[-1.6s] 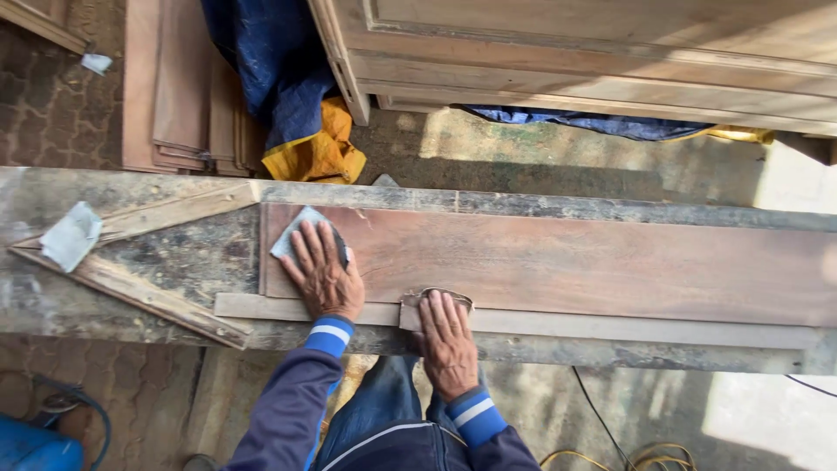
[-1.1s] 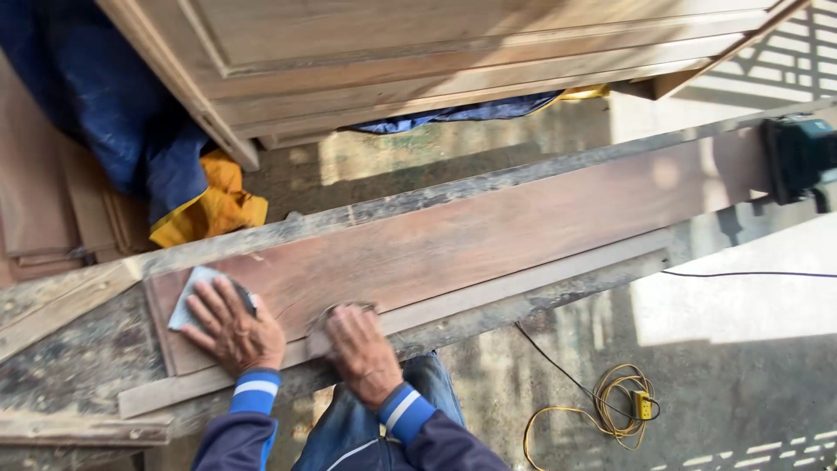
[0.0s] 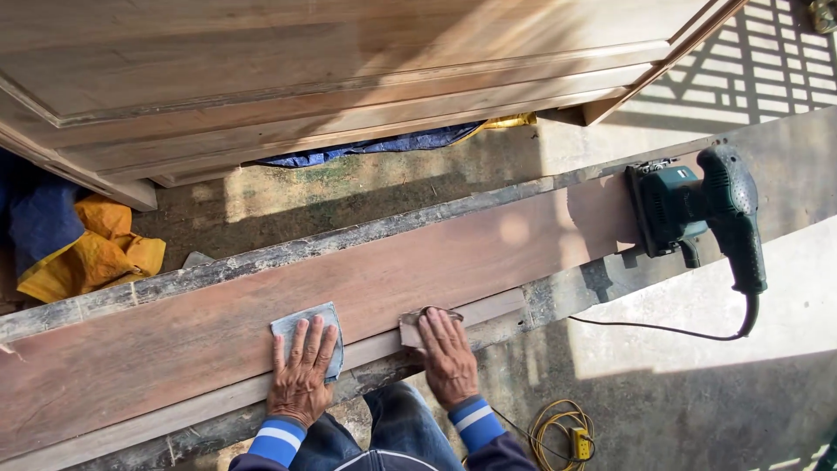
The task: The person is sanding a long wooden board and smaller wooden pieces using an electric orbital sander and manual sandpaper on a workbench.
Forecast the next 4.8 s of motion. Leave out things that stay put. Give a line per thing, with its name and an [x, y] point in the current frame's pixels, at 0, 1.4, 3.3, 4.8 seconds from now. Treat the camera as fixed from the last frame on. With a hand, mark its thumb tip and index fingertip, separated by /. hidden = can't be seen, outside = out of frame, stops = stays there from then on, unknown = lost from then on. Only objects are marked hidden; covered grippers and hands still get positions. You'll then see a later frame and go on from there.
light blue folded sandpaper: [307, 340] [327, 282] outside hidden
brown folded sandpaper: [426, 326] [535, 228] [371, 321] hidden
left hand: [332, 370]/[334, 327] [347, 308]/[344, 268] [115, 378]/[72, 352] [104, 415]/[59, 359]
right hand: [427, 340]/[432, 313] [523, 236]/[537, 221] [388, 321]/[392, 300] [413, 464]/[412, 460]

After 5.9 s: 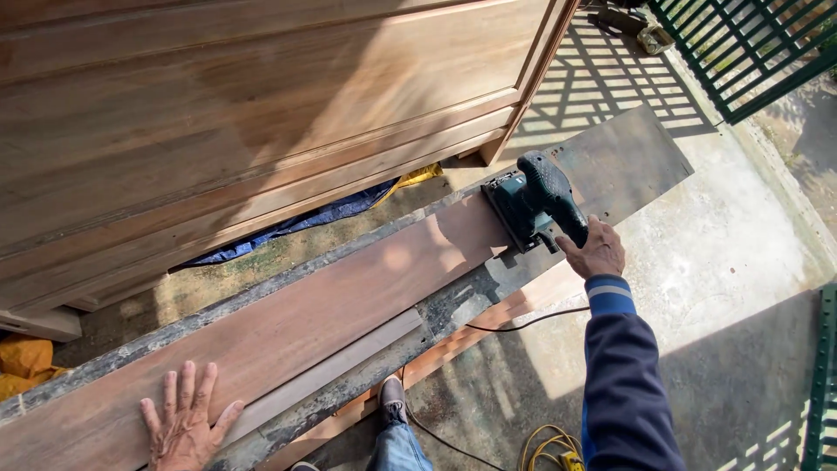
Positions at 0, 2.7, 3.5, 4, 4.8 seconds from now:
long reddish wooden board: [281, 338] [296, 326] [215, 326] [204, 400] [53, 412]
left hand: [241, 405]/[210, 360] [381, 282]/[360, 270] [143, 342]/[108, 344] outside unknown

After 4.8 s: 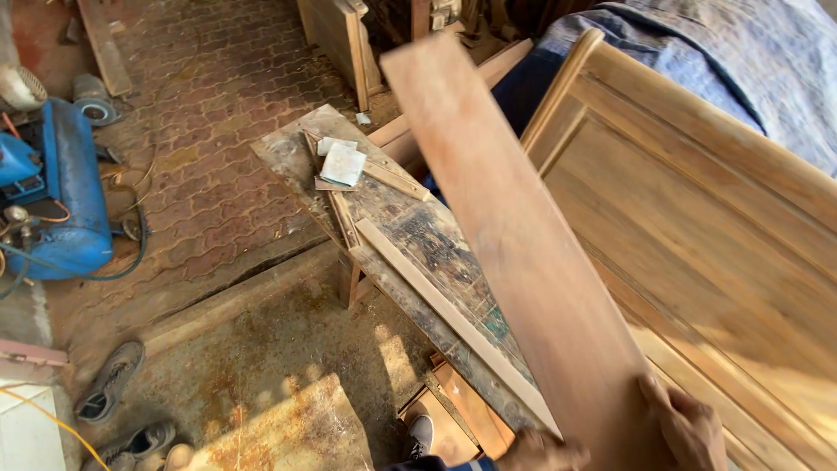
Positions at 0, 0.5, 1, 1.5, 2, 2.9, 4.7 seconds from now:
long reddish wooden board: [549, 301] [548, 339] [548, 370] [556, 407] [563, 425] [552, 388] [550, 369]

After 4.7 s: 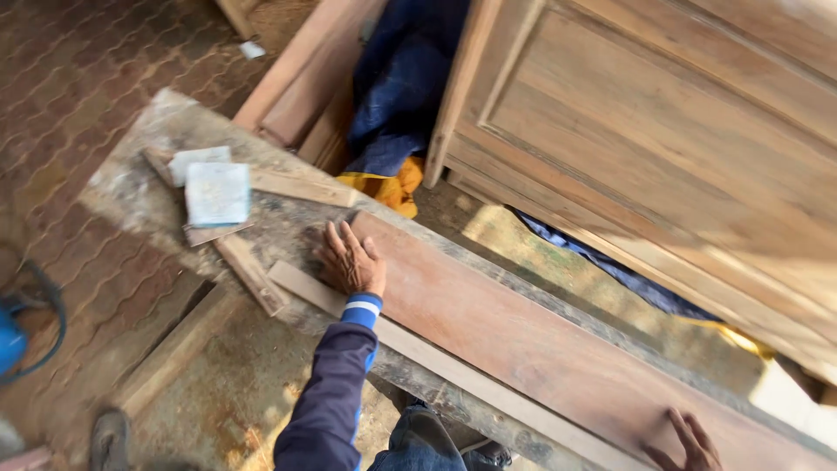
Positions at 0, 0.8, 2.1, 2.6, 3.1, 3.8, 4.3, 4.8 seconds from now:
long reddish wooden board: [575, 373] [566, 369] [612, 375] stops
left hand: [375, 238]/[353, 223] [519, 313]/[523, 284] outside/[656, 424] outside/[666, 427] outside/[719, 441] outside/[818, 470] outside outside

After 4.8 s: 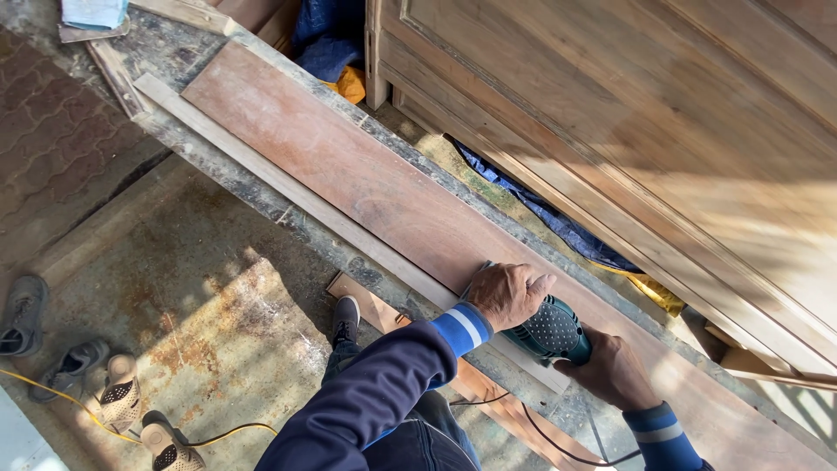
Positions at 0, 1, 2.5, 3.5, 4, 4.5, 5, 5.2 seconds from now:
dark green electric sander: [539, 324] [361, 219] outside outside [179, 62] [303, 149] [177, 53] outside
left hand: [554, 277]/[529, 289] [434, 200]/[413, 216] [235, 31]/[236, 58] [205, 28]/[203, 58] [309, 101]/[300, 133] [385, 151]/[378, 173] [293, 85]/[289, 121] [242, 51]/[241, 91]
right hand: [558, 368]/[569, 340] [441, 290]/[457, 265] [262, 133]/[283, 114] [219, 116]/[241, 95] [331, 204]/[351, 187] [411, 263]/[435, 250] [335, 191]/[351, 172] [280, 149]/[295, 130]

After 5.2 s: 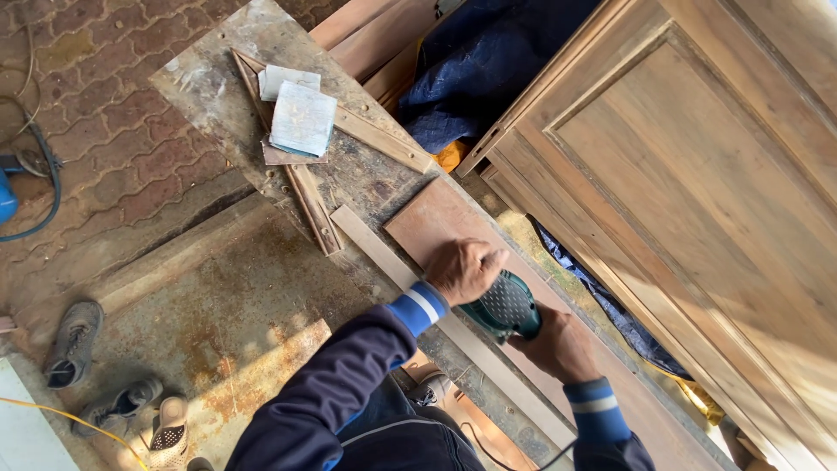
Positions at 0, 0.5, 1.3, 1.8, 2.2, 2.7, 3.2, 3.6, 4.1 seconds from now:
dark green electric sander: [497, 300] [423, 227] [504, 308] [487, 294] [434, 232] [520, 307] [651, 402] [644, 375] [535, 273]
left hand: [504, 250]/[477, 270] [427, 174]/[406, 195] [512, 254]/[489, 275] [494, 239]/[475, 260] [440, 178]/[428, 196] [529, 254]/[504, 276] [687, 359]/[659, 367] [671, 327]/[642, 341] [547, 218]/[526, 237]
right hand: [509, 338]/[518, 313] [439, 268]/[450, 244] [516, 351]/[526, 328] [498, 334]/[509, 313] [447, 274]/[460, 250] [528, 348]/[539, 324] [649, 442]/[669, 434] [645, 415]/[659, 405] [548, 312]/[565, 295]

